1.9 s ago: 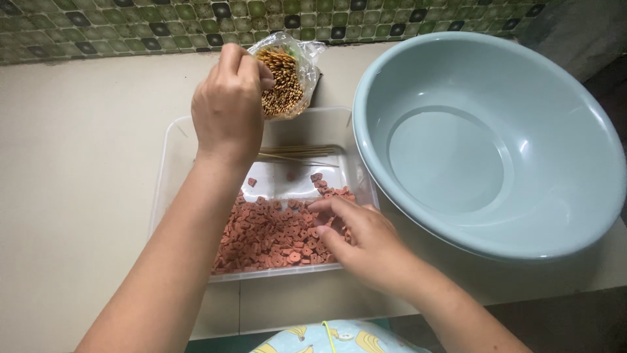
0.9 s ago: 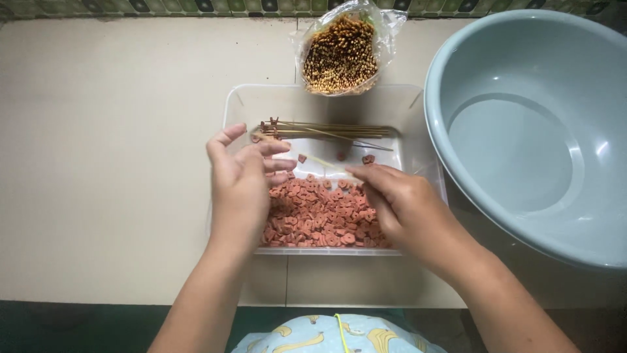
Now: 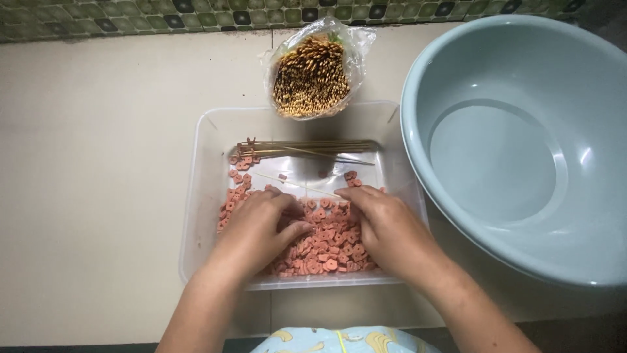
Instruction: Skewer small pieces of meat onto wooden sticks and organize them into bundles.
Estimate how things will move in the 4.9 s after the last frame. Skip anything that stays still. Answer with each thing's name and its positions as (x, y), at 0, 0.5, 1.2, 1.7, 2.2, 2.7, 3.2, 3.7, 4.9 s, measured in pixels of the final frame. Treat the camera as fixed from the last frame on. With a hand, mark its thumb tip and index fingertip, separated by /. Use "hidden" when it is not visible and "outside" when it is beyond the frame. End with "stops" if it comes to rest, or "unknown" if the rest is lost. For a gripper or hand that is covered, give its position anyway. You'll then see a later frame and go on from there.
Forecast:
left hand: (308, 229)/(301, 217) (305, 219)/(297, 216) (285, 215)/(293, 215) (287, 205)/(295, 197) (279, 176)/(275, 165) (262, 165)/(265, 155) (266, 169)/(263, 156) (267, 170)/(261, 155) (264, 164)/(262, 156)
right hand: (366, 206)/(333, 196) (363, 215)/(335, 200) (374, 224)/(329, 198) (374, 223)/(329, 199) (355, 217)/(329, 190) (356, 220)/(326, 193) (363, 226)/(324, 196) (358, 222)/(325, 194) (367, 224)/(327, 189)

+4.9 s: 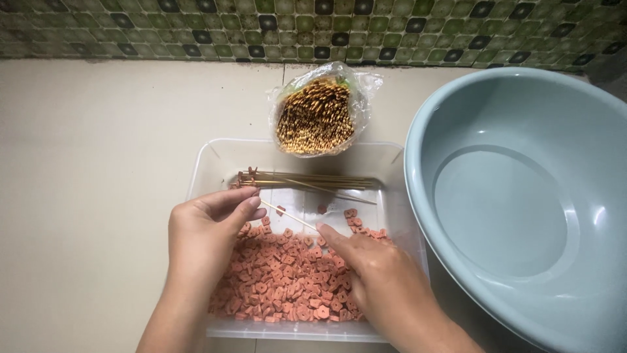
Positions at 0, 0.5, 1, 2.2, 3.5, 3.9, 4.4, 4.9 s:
wooden skewer: (310, 226) (310, 232) (312, 213) hidden hidden hidden (279, 74) (283, 180)
small pink meat piece: (257, 197) (254, 191) (251, 182) hidden hidden hidden hidden hidden
left hand: (258, 199)/(257, 191) (254, 195)/(253, 185) (273, 204)/(264, 172) (263, 174)/(268, 180) (314, 105)/(317, 107) (309, 77)/(329, 51) (237, 57)/(264, 36) (224, 140)/(218, 119)
right hand: (362, 270)/(321, 229) (345, 258)/(314, 237) (344, 236)/(320, 217) (338, 226)/(327, 219) (339, 229)/(329, 223) (342, 227)/(327, 215) (339, 216)/(329, 184) (326, 240)/(333, 179)

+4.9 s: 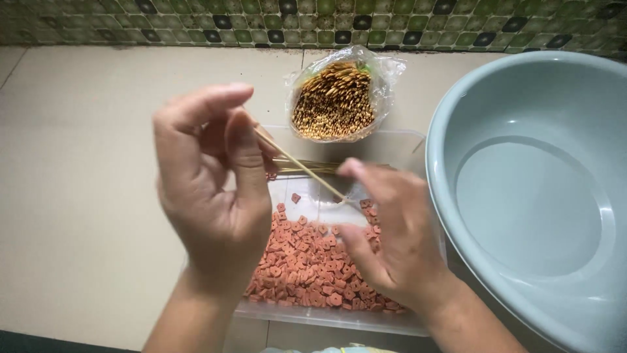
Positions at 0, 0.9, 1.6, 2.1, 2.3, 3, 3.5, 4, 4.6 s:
wooden skewer: (299, 165) (333, 177) (341, 169) (342, 170) (342, 168) (319, 174) stops
small pink meat piece: (337, 198) hidden hidden hidden hidden hidden (277, 145) (272, 144) (287, 150)
left hand: (239, 121)/(233, 100) (337, 191)/(334, 190) (360, 208)/(354, 214) (352, 208)/(350, 208) (356, 201)/(353, 202) (304, 166)/(310, 162) (275, 146)/(277, 142) (271, 145)/(274, 141) (285, 152)/(288, 144)
right hand: (341, 228)/(350, 166) (352, 198)/(348, 203) (351, 191)/(361, 214) (349, 192)/(360, 213) (352, 189)/(357, 212) (350, 213)/(326, 173) (351, 216)/(325, 178) stops

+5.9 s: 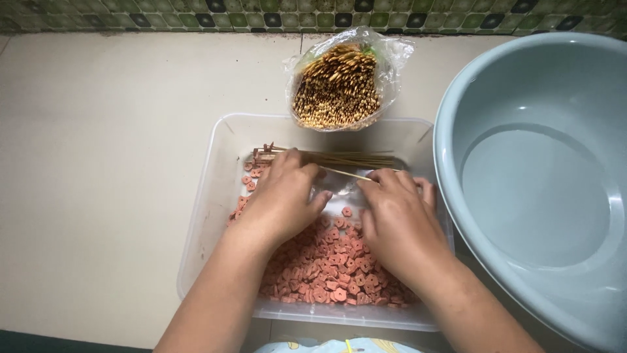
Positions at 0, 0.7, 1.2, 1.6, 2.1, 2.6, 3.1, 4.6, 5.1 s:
wooden skewer: hidden hidden hidden hidden hidden (315, 76) (314, 175) (329, 191) (330, 185)
left hand: (324, 195)/(316, 179) (331, 198)/(323, 175) (343, 122)/(334, 119) (339, 91)/(336, 58) (331, 72)/(321, 76) (282, 94)/(294, 100) (270, 141)/(264, 139) (320, 273)/(322, 268) (305, 179)/(307, 181)
right hand: (368, 209)/(359, 191) (365, 214)/(358, 186) (363, 217)/(357, 189) (366, 214)/(355, 189) (365, 215)/(355, 190) (368, 191)/(359, 158) (344, 211)/(332, 178) (356, 212)/(337, 191) (353, 209)/(334, 182)

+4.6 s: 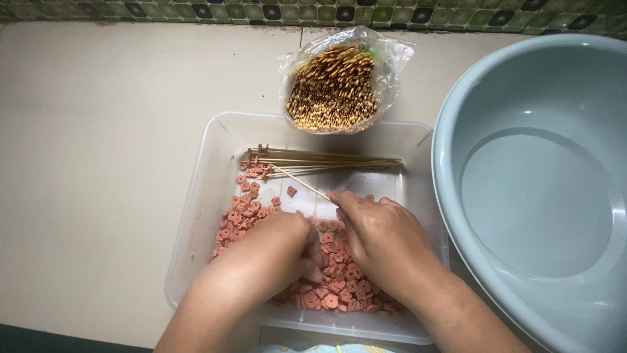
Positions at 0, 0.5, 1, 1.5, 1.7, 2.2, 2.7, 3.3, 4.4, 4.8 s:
small pink meat piece: hidden hidden (273, 156) (274, 153) (276, 156) (286, 161) hidden hidden hidden hidden
left hand: (312, 280)/(313, 275) (298, 183)/(300, 186) (272, 154)/(275, 146) (274, 154)/(275, 147) (276, 157)/(277, 149) (286, 163)/(286, 157) (318, 204)/(320, 195) (286, 160)/(290, 162) (332, 79)/(326, 63) (326, 60)/(315, 69)
right hand: (350, 219)/(331, 196) (346, 216)/(328, 188) (346, 221)/(323, 187) (352, 218)/(326, 184) (355, 219)/(326, 185) (355, 220)/(327, 186) (349, 218)/(341, 207) (350, 210)/(343, 179) (350, 216)/(343, 200) (350, 217)/(342, 201)

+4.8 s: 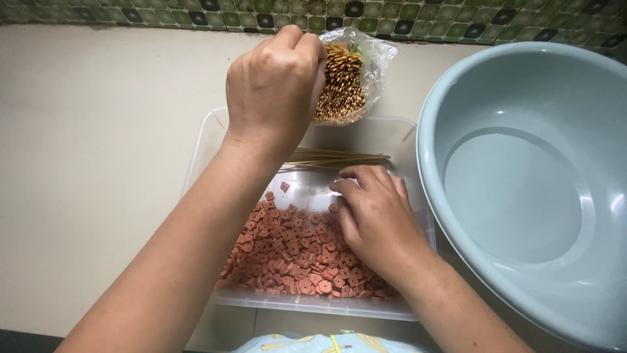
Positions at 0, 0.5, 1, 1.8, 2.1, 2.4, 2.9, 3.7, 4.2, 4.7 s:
wooden skewer: hidden (307, 23) (242, 120) (324, 162) (329, 166) (330, 166) (329, 168) (324, 168) (323, 172) (338, 167)
left hand: (318, 55)/(308, 63) (272, 6)/outside (176, 77)/(182, 65) (304, 166)/(291, 134) (332, 205)/(318, 152) (344, 233)/(326, 171) (341, 273)/(331, 225) (336, 255)/(334, 257) (331, 274)/(333, 278) (314, 169)/(319, 165)
right hand: (341, 203)/(333, 189) (340, 200)/(332, 172) (351, 183)/(373, 131) (355, 199)/(337, 166) (358, 203)/(341, 167) (361, 201)/(343, 169) (358, 201)/(341, 172) (353, 201)/(337, 172) (350, 202)/(334, 175) (357, 189)/(343, 164)

